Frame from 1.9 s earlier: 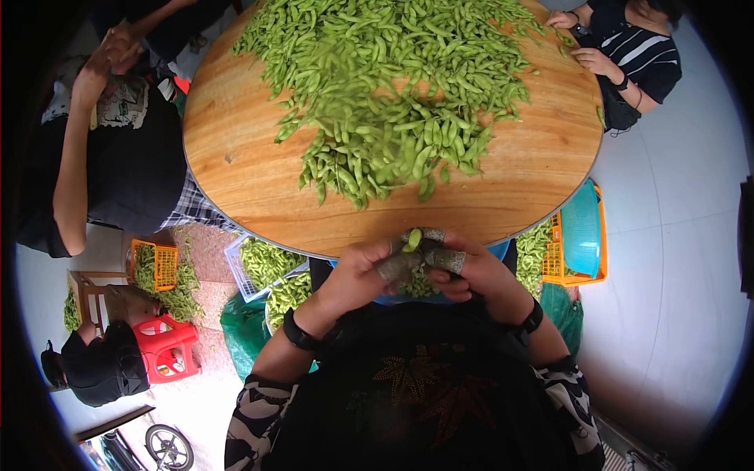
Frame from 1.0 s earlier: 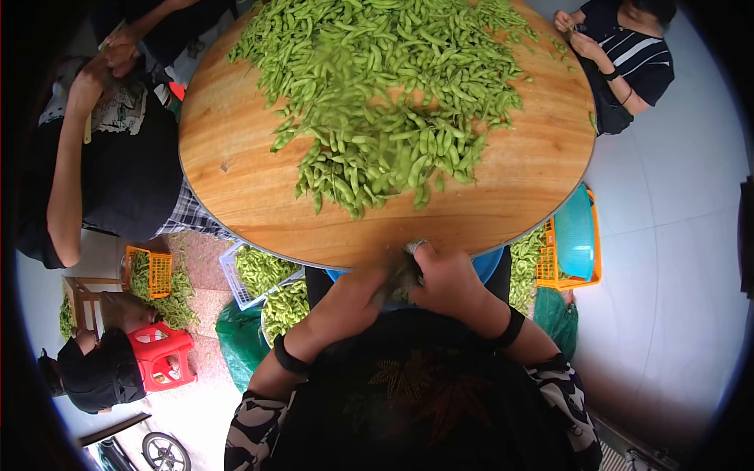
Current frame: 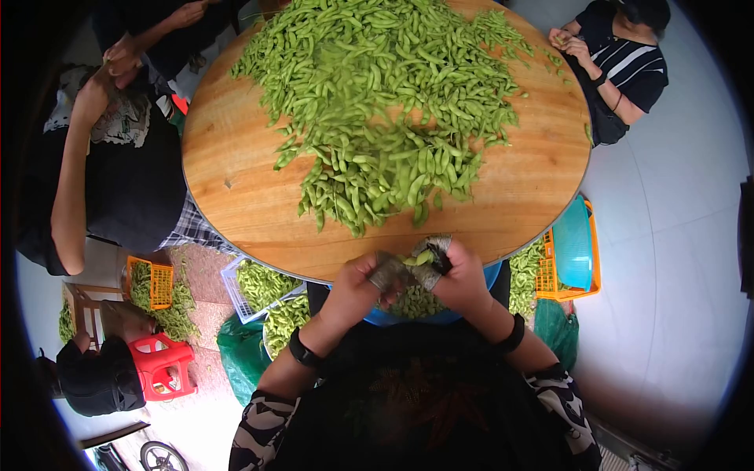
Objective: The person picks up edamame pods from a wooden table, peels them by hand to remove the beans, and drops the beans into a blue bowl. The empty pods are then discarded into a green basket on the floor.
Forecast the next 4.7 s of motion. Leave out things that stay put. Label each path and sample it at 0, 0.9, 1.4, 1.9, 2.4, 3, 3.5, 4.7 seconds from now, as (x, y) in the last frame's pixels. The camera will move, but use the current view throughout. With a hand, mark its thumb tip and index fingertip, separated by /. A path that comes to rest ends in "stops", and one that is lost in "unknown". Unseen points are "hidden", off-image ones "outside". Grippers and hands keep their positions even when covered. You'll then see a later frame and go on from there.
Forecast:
green edamame pod: (419, 258) (429, 266) (435, 257) (372, 258) hidden hidden hidden hidden
green edamame pod: hidden hidden hidden hidden (423, 223) (392, 254) (397, 261) (395, 259)
left hand: (396, 271)/(402, 272) (408, 280)/(406, 269) (405, 278)/(403, 269) (380, 276)/(375, 255) (260, 261)/(239, 234) (387, 264)/(394, 259) (388, 268)/(386, 268) (382, 267)/(379, 257)
right hand: (415, 265)/(417, 251) (428, 273)/(432, 256) (427, 269)/(428, 258) (427, 235)/(439, 225) (439, 242)/(437, 222) (422, 281)/(406, 258) (413, 277)/(398, 255) (428, 266)/(432, 245)

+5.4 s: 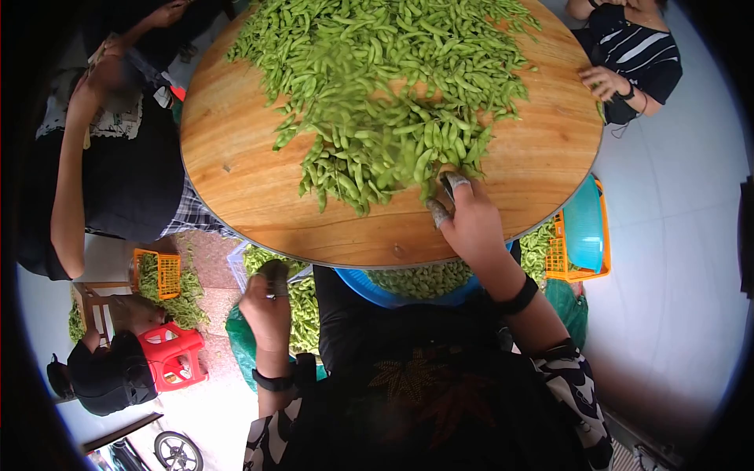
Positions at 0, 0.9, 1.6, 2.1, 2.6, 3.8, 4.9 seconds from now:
green edamame pod: (445, 172) (424, 238) (412, 231) (406, 250) (408, 240) (405, 271) hidden
green edamame pod: hidden (417, 195) (417, 195) (417, 195) (417, 195) (417, 195) (419, 248)
left hand: (282, 273)/(277, 265) (412, 249)/(419, 233) (409, 249)/(414, 242) (392, 263)/(398, 253) (397, 248)/(401, 240) (399, 294)/(404, 291) (419, 274)/(426, 264)
right hand: (436, 210)/(446, 183) (438, 241)/(447, 231) (432, 256)/(417, 235) (426, 260)/(406, 247) (433, 262)/(414, 248) (416, 278)/(413, 269) (430, 260)/(424, 245)

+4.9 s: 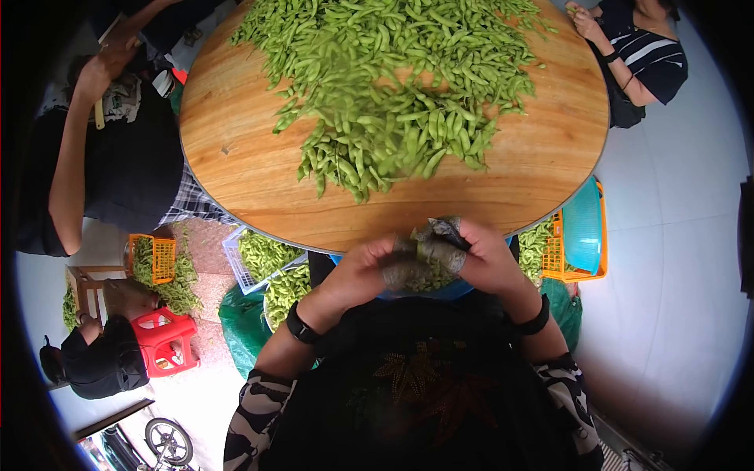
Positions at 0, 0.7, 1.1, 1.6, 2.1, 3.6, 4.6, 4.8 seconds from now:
green edamame pod: (418, 238) (406, 241) (406, 248) (410, 238) (410, 240) hidden hidden hidden
green edamame pod: hidden hidden hidden hidden hidden (458, 169) (414, 219) (412, 226)
left hand: (418, 265)/(425, 254) (395, 255)/(399, 245) (407, 266)/(411, 257) (399, 255)/(398, 241) (397, 253)/(403, 262) (442, 396)/(444, 359) (410, 239)/(421, 236) (411, 247)/(417, 245)
right hand: (430, 250)/(424, 235) (425, 261)/(406, 235) (421, 263)/(403, 249) (423, 255)/(417, 234) (419, 260)/(421, 242) (451, 185)/(460, 170) (432, 253)/(424, 221) (432, 255)/(421, 219)

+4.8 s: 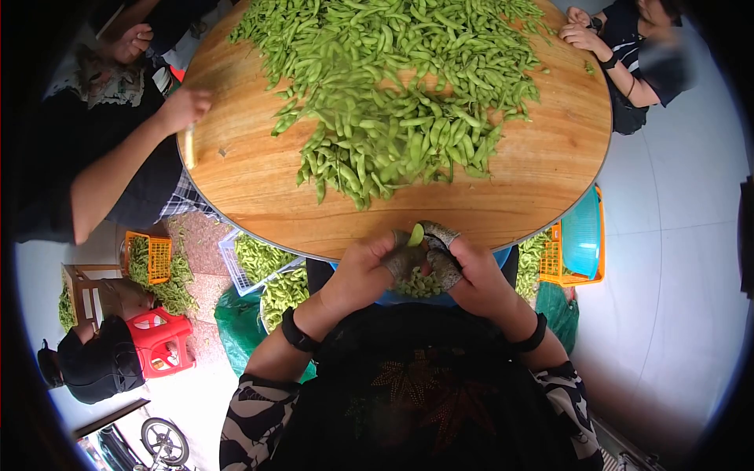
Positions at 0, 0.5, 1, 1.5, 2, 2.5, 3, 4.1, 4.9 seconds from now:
green edamame pod: (416, 235) (414, 248) (420, 242) (417, 231) (426, 244) (427, 259) (426, 255) (416, 259) hidden
left hand: (414, 256)/(420, 254) (407, 268)/(410, 269) (399, 258)/(401, 248) (419, 246)/(421, 249) (409, 228)/(423, 269) (427, 237)/(438, 252) (414, 277)/(415, 275) (410, 263)/(411, 255) (317, 245)/(315, 229)
right hand: (435, 265)/(425, 228) (436, 261)/(416, 247) (438, 266)/(420, 245) (447, 239)/(432, 230) (443, 244)/(435, 245) (439, 249)/(438, 243) (430, 262)/(433, 240) (420, 267)/(430, 244) (425, 199)/(432, 194)

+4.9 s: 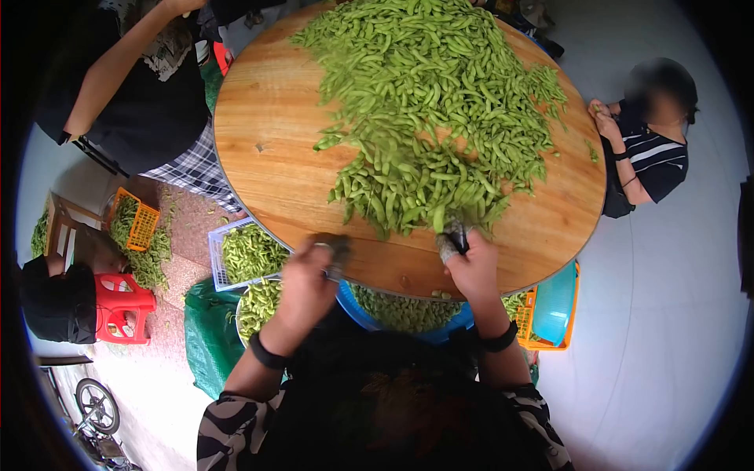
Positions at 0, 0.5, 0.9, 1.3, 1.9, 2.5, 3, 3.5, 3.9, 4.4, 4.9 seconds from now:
green edamame pod: (439, 219) (426, 272) (419, 264) (422, 270) (423, 274) (424, 285) hidden hidden hidden hidden hidden
green edamame pod: hidden hidden hidden hidden hidden hidden hidden (410, 249) (402, 258) (415, 273) (421, 276)
left hand: (344, 258)/(348, 245) (417, 285)/(415, 275) (417, 279)/(423, 280) (415, 281)/(411, 273) (403, 288)/(402, 286) (412, 295)/(415, 290) (278, 257)/(267, 239) (385, 263)/(393, 251) (402, 271)/(407, 264) (404, 284)/(406, 273) (404, 286)/(406, 291)
right hand: (440, 243)/(445, 240) (441, 277)/(440, 267) (438, 293)/(435, 266) (434, 295)/(428, 264) (434, 297)/(419, 275) (432, 285)/(436, 264) (434, 268)/(436, 253) (421, 261)/(425, 259) (438, 278)/(434, 260) (428, 293)/(419, 262) (436, 287)/(417, 278)

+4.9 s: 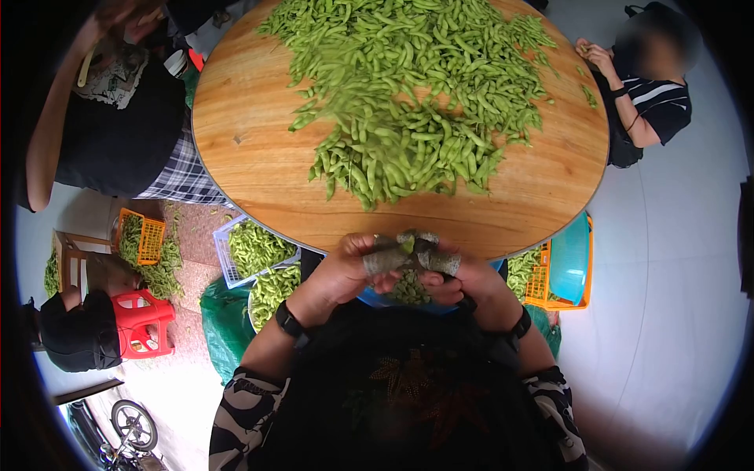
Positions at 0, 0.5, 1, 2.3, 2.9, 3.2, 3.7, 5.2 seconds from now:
green edamame pod: (408, 245) (411, 241) (358, 228) hidden hidden hidden hidden hidden
green edamame pod: hidden hidden hidden (406, 182) (405, 246) (395, 229) (403, 237) (411, 253)
left hand: (390, 258)/(394, 264) (398, 248)/(400, 259) (345, 244)/(347, 231) (251, 250)/(241, 234) (395, 259)/(390, 256) (390, 254)/(396, 248) (393, 260)/(397, 247) (395, 278)/(399, 266)
right hand: (426, 255)/(405, 248) (427, 261)/(409, 245) (422, 252)/(425, 229) (408, 202)/(416, 192) (415, 246)/(416, 241) (418, 255)/(410, 244) (422, 265)/(407, 238) (423, 267)/(422, 238)

